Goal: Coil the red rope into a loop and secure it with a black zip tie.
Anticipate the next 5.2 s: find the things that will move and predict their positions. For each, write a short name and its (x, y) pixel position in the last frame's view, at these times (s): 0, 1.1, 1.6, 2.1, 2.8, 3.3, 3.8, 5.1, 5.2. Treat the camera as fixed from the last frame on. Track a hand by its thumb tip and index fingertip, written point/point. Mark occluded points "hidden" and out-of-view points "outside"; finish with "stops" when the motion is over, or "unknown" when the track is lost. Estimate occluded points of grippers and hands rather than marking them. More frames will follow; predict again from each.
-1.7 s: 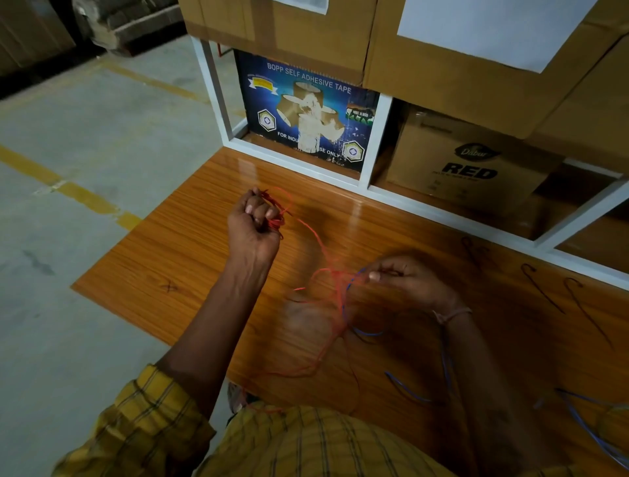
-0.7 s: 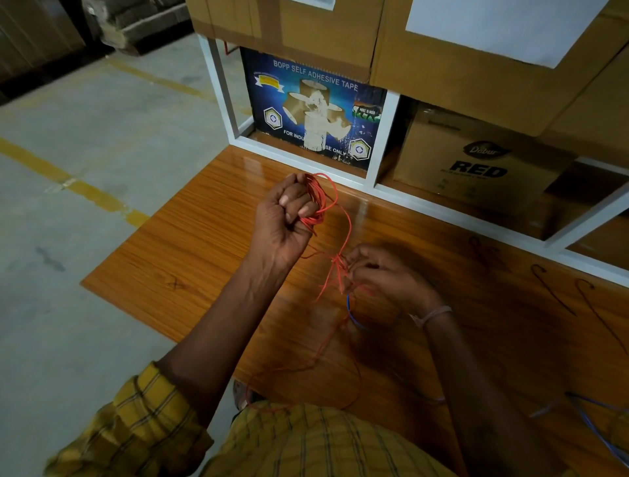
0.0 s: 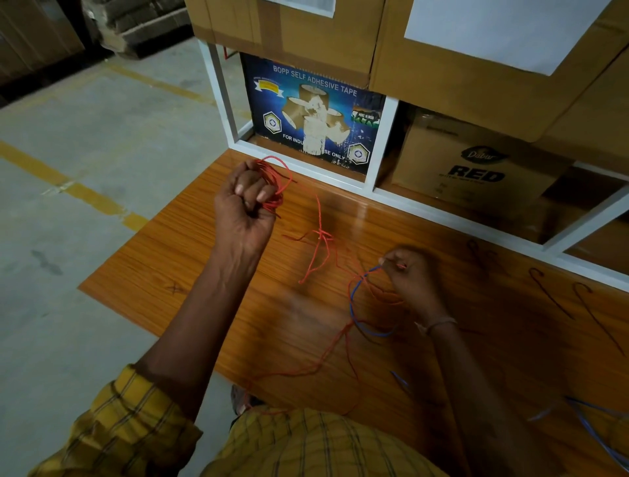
red rope: (273, 187) (309, 218) (301, 244) (305, 218) (323, 210) (324, 216) (325, 224) (327, 250) (333, 248)
left hand: (250, 168)/(256, 167) (294, 199)/(303, 200) (295, 228)/(301, 234) (283, 197)/(302, 192) (347, 231)/(339, 222) (339, 227)/(331, 232) (337, 232)/(327, 239) (332, 232)/(333, 248) (335, 229)/(337, 246)
right hand: (380, 263)/(381, 268) (370, 234)/(363, 230) (371, 221)/(360, 223) (354, 252)/(348, 260) (369, 225)/(366, 234) (374, 238)/(368, 233) (389, 211)/(377, 207) (355, 245)/(355, 224) (342, 253)/(338, 236)

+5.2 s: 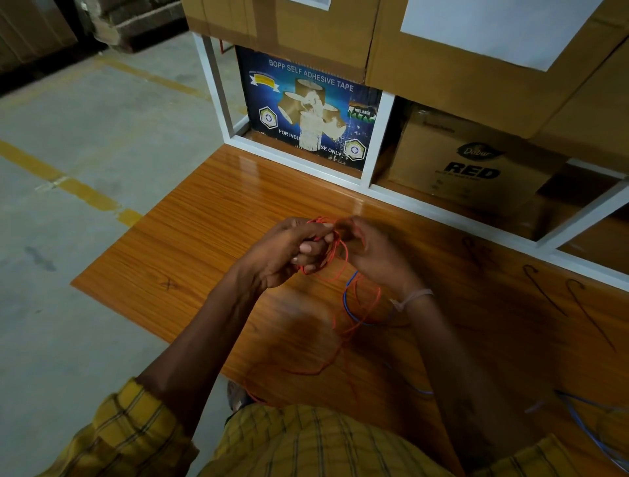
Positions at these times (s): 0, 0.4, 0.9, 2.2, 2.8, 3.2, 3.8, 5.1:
red rope: (328, 244) (304, 197) (298, 205) (300, 196) (320, 222) (315, 237) (329, 224) (329, 217)
left hand: (330, 224)/(332, 242) (304, 179)/(317, 163) (336, 224)/(311, 210) (325, 209)/(330, 190) (339, 244)/(332, 233) (326, 246)/(326, 254) (328, 219)/(328, 228) (316, 201)/(326, 206)
right hand: (337, 249)/(333, 232) (331, 279)/(332, 262) (350, 242)/(349, 247) (342, 288)/(327, 256) (377, 219)/(368, 237) (386, 224)/(378, 233) (385, 232)/(380, 235) (401, 209)/(396, 223)

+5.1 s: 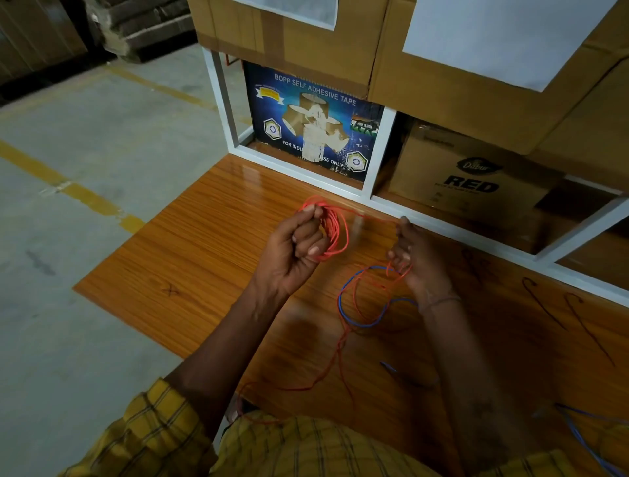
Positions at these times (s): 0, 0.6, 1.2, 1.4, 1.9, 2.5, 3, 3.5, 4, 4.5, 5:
red rope: (331, 227) (318, 216) (328, 229) (325, 245) (335, 253) (315, 215) (311, 232) (308, 223) (289, 218) (284, 230) (277, 228)
left hand: (319, 211)/(329, 216) (305, 193)/(342, 205) (343, 246)/(342, 238) (335, 258)/(331, 260) (343, 261)/(345, 271) (314, 197)/(343, 207) (328, 244)/(321, 249) (299, 208)/(331, 220) (311, 225)/(314, 229) (313, 252)/(305, 237) (309, 239)/(296, 229)
right hand: (402, 221)/(397, 234) (354, 291)/(337, 277) (414, 206)/(402, 213) (425, 202)/(431, 192) (370, 211)/(379, 229) (329, 268)/(329, 291) (406, 236)/(389, 231) (344, 255)/(338, 268) (340, 278)/(346, 282) (376, 272)/(383, 271) (323, 260)/(321, 262)

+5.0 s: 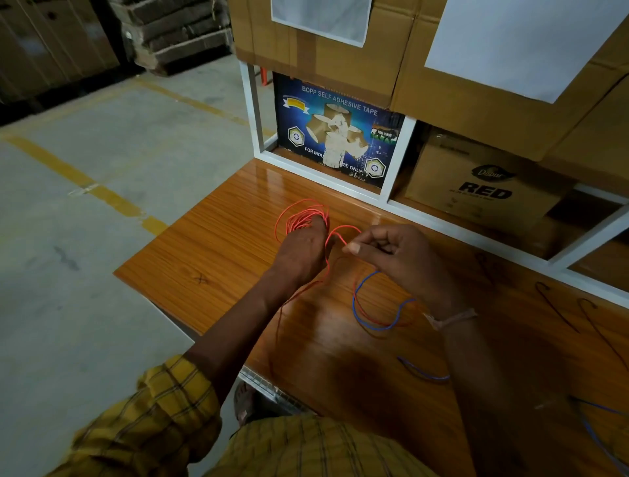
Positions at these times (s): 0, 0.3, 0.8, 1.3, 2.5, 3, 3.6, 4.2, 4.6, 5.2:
red rope: (307, 219) (311, 220) (309, 213) (309, 217) (318, 217) (315, 211) (341, 235) (323, 214) (332, 231) (334, 248)
left hand: (334, 232)/(321, 224) (330, 238)/(322, 225) (343, 233)/(324, 221) (331, 233)/(319, 225) (298, 198)/(313, 200) (334, 211)/(341, 228) (345, 219)/(352, 241) (327, 200)/(345, 197) (342, 235)/(340, 245) (326, 227)/(342, 255)
right hand: (350, 247)/(348, 249) (369, 221)/(364, 245) (379, 236)/(372, 249) (366, 234)/(364, 247) (384, 242)/(378, 252) (349, 266)/(350, 271) (371, 243)/(371, 246) (340, 269)/(339, 273) (405, 202)/(394, 218) (384, 230)/(382, 235)

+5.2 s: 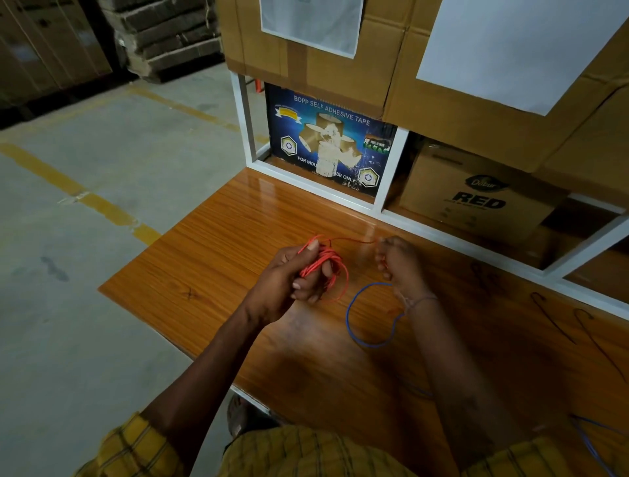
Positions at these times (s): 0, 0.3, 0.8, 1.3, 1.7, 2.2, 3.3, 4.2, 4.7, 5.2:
red rope: (326, 263) (310, 225) (288, 228) (342, 268) (345, 266) (301, 232) (320, 239) (329, 260) (340, 267) (319, 235)
left hand: (317, 243)/(334, 272) (287, 202)/(316, 223) (300, 224)/(318, 230) (352, 271)/(354, 287) (347, 259)/(363, 273) (317, 234)/(322, 237) (283, 204)/(343, 228) (335, 252)/(336, 279) (334, 240)/(350, 270) (331, 229)/(340, 239)
right hand: (378, 242)/(376, 248) (375, 264)/(382, 281) (332, 314)/(326, 314) (383, 235)/(380, 243) (363, 258)/(358, 265) (331, 302)/(331, 315) (323, 286)/(326, 307) (402, 230)/(391, 222) (417, 221)/(412, 220) (325, 281)/(342, 299)

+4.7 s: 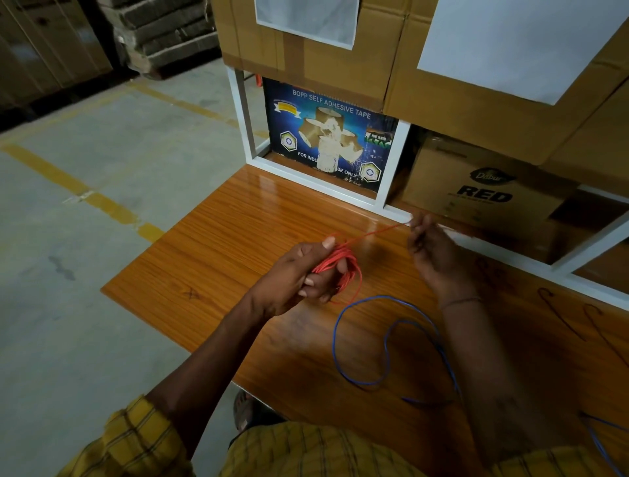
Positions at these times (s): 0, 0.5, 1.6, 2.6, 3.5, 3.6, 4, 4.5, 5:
red rope: (340, 267) (318, 235) (356, 284) (345, 269) (450, 301) (465, 300) (482, 288) (443, 273) (444, 267)
black zip tie: (486, 273) (486, 273) (486, 273) (486, 273) (486, 273) (486, 273) (486, 273) (487, 270) (472, 273)
left hand: (333, 239)/(350, 270) (330, 228)/(340, 238) (360, 253)/(361, 298) (353, 235)/(344, 250) (448, 266)/(455, 282) (469, 263)/(471, 284) (482, 258)/(474, 271) (444, 246)/(433, 265) (443, 241)/(438, 262)
right hand: (420, 217)/(414, 217) (325, 282)/(342, 300) (398, 290)/(389, 239) (354, 275)/(388, 235) (466, 295)/(471, 283) (481, 294)/(485, 284) (496, 283)/(499, 273) (498, 277)/(496, 273) (483, 276)/(491, 275)

